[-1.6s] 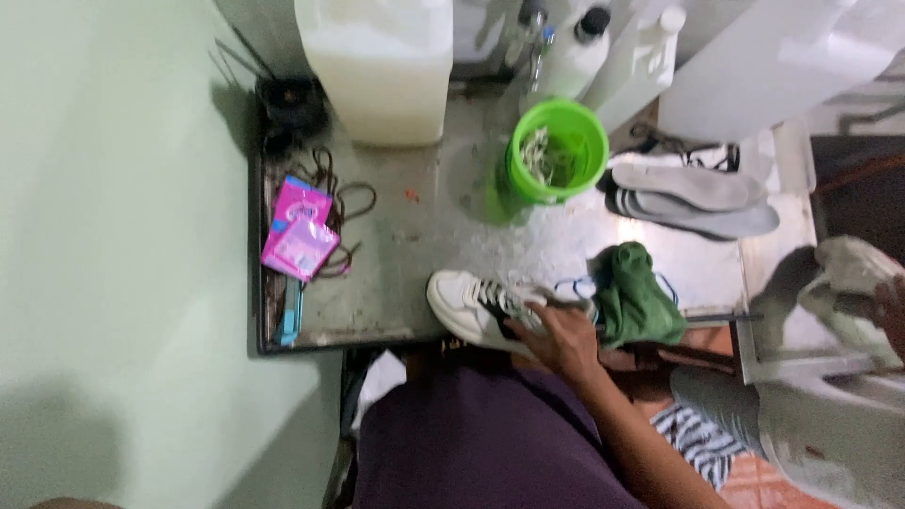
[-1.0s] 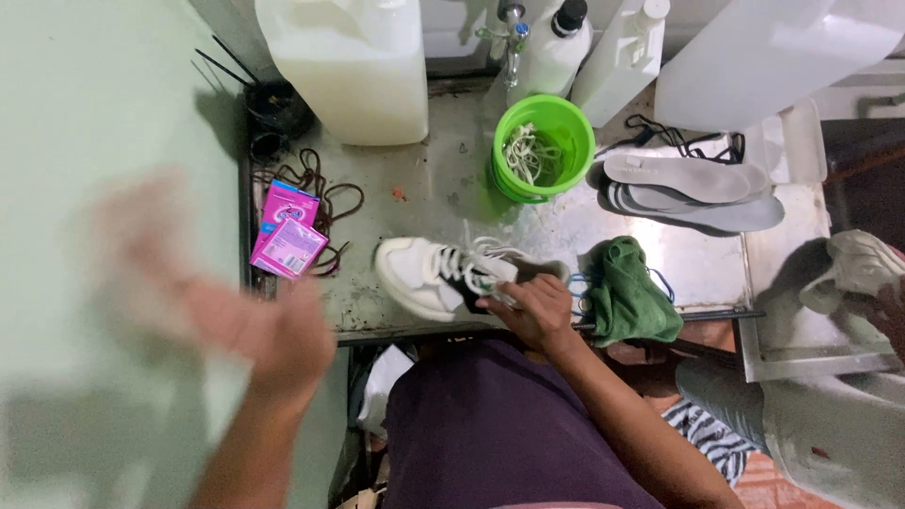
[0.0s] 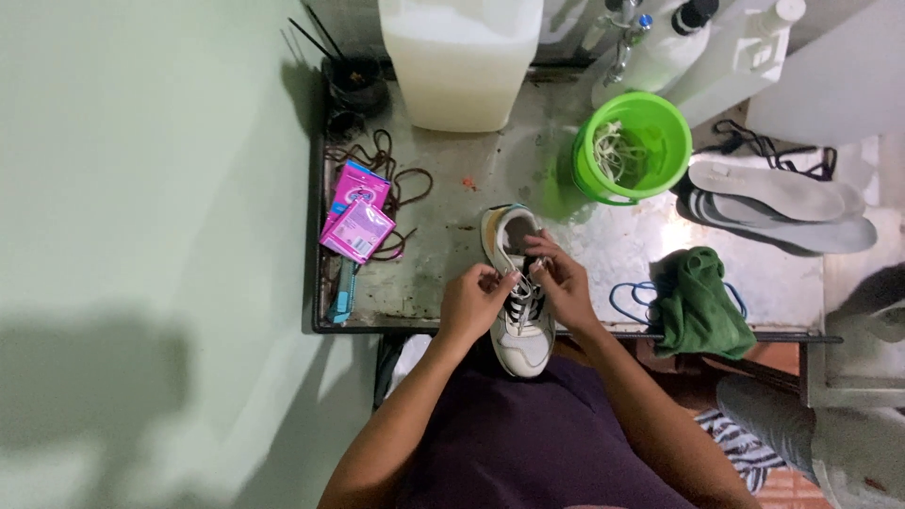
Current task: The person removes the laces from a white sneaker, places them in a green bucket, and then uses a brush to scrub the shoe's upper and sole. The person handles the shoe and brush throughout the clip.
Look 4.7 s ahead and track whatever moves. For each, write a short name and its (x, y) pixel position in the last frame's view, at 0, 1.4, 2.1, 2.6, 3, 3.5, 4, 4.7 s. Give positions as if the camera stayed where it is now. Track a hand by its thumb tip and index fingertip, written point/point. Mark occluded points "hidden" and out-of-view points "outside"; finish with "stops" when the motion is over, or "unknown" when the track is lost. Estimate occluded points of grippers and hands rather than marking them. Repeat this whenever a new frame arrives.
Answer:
white sneaker: (518, 293) (530, 274) (536, 273) (538, 267) (531, 272) (522, 278) (533, 272) (522, 271)
white shoelace: (520, 294) (567, 276) (600, 264) (573, 267) (575, 280) (552, 287) (574, 277) (572, 291)
left hand: (515, 276)/(498, 284) (522, 255)/(526, 237) (517, 245)/(523, 238) (529, 275)/(523, 273) (517, 319)/(498, 322) (436, 338)/(434, 338) (551, 284)/(537, 271) (568, 329)/(557, 332)
right hand: (534, 262)/(528, 251) (542, 257)/(539, 251) (595, 234)/(579, 245) (550, 240)/(547, 197) (552, 244)/(539, 220) (544, 250)/(530, 244) (540, 246)/(539, 224) (531, 257)/(532, 251)

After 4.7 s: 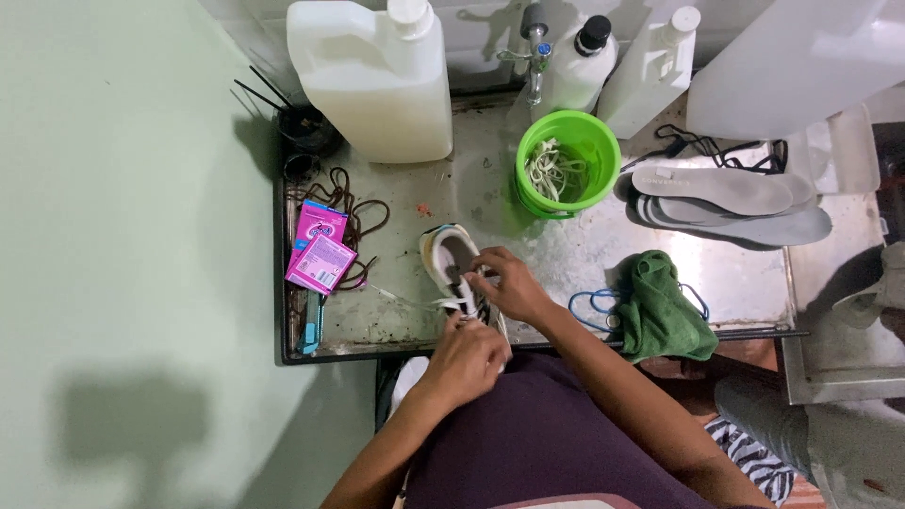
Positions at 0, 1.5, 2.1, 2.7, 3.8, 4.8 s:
white shoelace: (458, 310) (475, 301) (464, 318) (466, 322) (453, 309) (479, 305)
left hand: (502, 343)/(493, 347) (471, 316)/(475, 304) (459, 330)/(456, 324) (459, 345)/(444, 348) (380, 335)/(367, 328) (459, 281)/(453, 269)
right hand: (467, 276)/(471, 270) (492, 278)/(487, 275) (478, 292)/(472, 271) (488, 284)/(484, 275) (476, 291)/(481, 288) (578, 252)/(564, 266)

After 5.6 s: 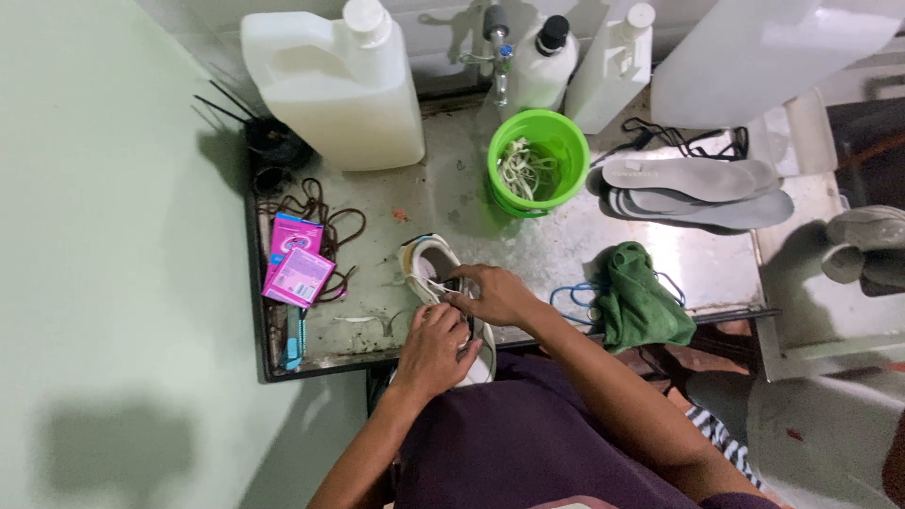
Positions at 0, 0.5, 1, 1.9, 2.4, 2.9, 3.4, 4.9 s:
white sneaker: (447, 297) (459, 299) (454, 295) (442, 288) (468, 286) (467, 294) stops
white shoelace: (455, 300) (459, 327) (455, 339) (446, 335) (474, 321) (465, 323) (433, 304) (443, 307)
green bucket: (537, 163) (537, 163) (537, 163) (537, 163) (537, 163) (537, 163) (558, 170) (581, 140)
left hand: (478, 340)/(462, 346) (473, 348)/(471, 348) (490, 397)/(487, 394) (489, 388)/(478, 394) (475, 342)/(468, 283) (456, 323)/(467, 313) (292, 300)/(271, 282) (470, 318)/(461, 320)
right hand: (451, 295)/(451, 276) (469, 283)/(468, 272) (476, 285)/(468, 266) (448, 302)/(449, 253) (492, 295)/(490, 256) (523, 253)/(521, 232) (578, 205)/(584, 195) (601, 182)/(613, 186)

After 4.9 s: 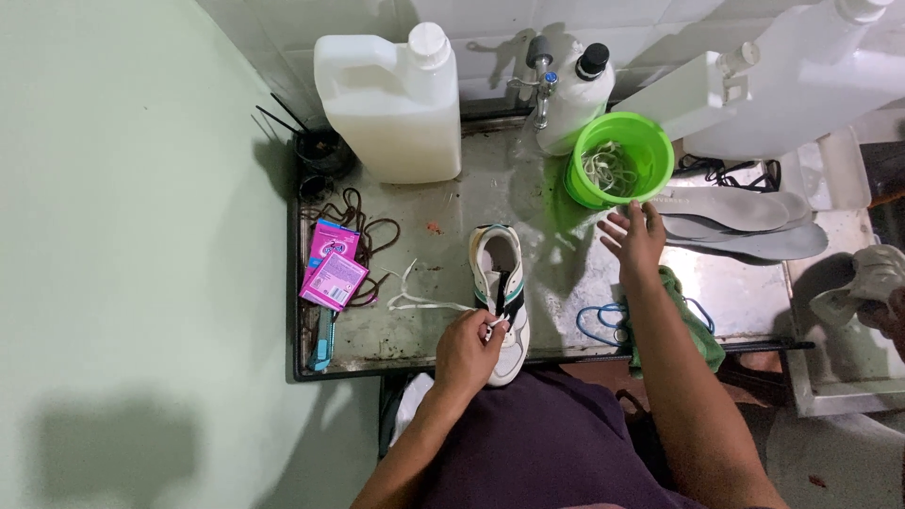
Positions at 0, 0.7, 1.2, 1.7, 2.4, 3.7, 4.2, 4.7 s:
white sneaker: (501, 300) (497, 298) (490, 303) (493, 302) (479, 301) (492, 300) stops
white shoelace: (478, 314) (480, 312) (476, 316) (478, 312) (476, 335) (461, 312) (471, 323) (485, 331)
left hand: (504, 326)/(495, 327) (491, 333)/(492, 314) (495, 331)/(496, 331) (488, 330)/(493, 321) (492, 355)/(477, 359) (506, 325)/(498, 330) (528, 356)/(520, 354) (523, 377)/(536, 363)
right hand: (635, 201)/(646, 206) (501, 288)/(517, 253) (502, 298)/(513, 261) (508, 301)/(513, 262) (501, 310)/(499, 272) (502, 296)/(503, 267) (500, 299)/(503, 275) (507, 311)/(522, 299)

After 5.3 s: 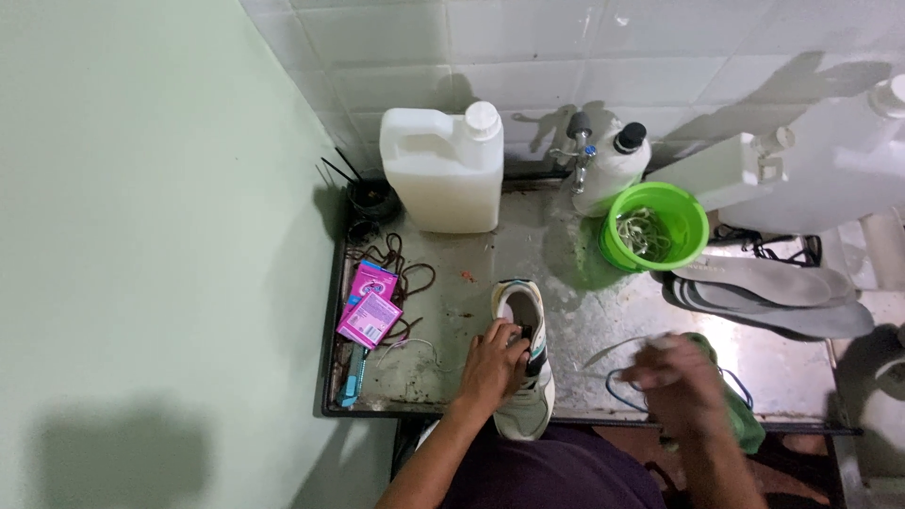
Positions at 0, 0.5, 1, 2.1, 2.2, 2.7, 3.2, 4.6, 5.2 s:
white shoelace: (534, 379) (526, 370) (512, 361) (512, 379) (516, 377) (519, 380) (489, 366) (488, 373) (534, 390)
left hand: (525, 355)/(525, 348) (513, 356)/(514, 344) (527, 380)/(525, 380) (470, 452)/(451, 465) (466, 459)/(446, 474) (402, 417)/(391, 445) (548, 383)/(542, 373) (541, 392)/(540, 396) (551, 395)/(546, 410)
right hand: (652, 358)/(646, 367) (583, 307)/(600, 265) (544, 344)/(543, 312) (535, 341)/(547, 322) (541, 333)/(551, 333) (553, 337)/(546, 317) (551, 345)/(556, 320) (549, 422)/(550, 438) (560, 485)/(573, 486)

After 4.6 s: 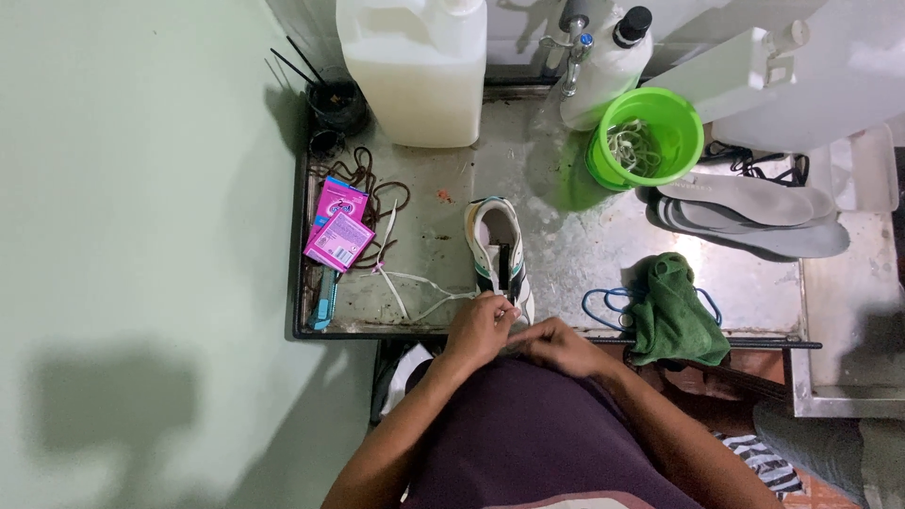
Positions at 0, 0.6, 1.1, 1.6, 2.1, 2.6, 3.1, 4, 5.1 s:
white sneaker: (499, 269) (501, 270) (501, 273) (503, 269) (501, 276) (500, 274) (483, 285) (482, 282) (507, 282)
white shoelace: (460, 296) (505, 308) (456, 290) (427, 277) (576, 333) (530, 302) (509, 310) (480, 326) (436, 291)
left hand: (514, 314)/(513, 318) (524, 316)/(518, 332) (372, 238)/(384, 233) (493, 328)/(505, 303) (501, 321)/(507, 302) (488, 327)/(495, 317) (481, 338)/(485, 321) (464, 328)/(463, 325) (421, 284)/(444, 284)
right hand: (520, 342)/(521, 357) (529, 398)/(542, 399) (516, 318)/(508, 304) (512, 323)/(513, 325) (725, 364)/(734, 379) (527, 310)/(533, 299) (513, 326)/(514, 324) (508, 328)/(515, 334) (510, 268)/(520, 247)

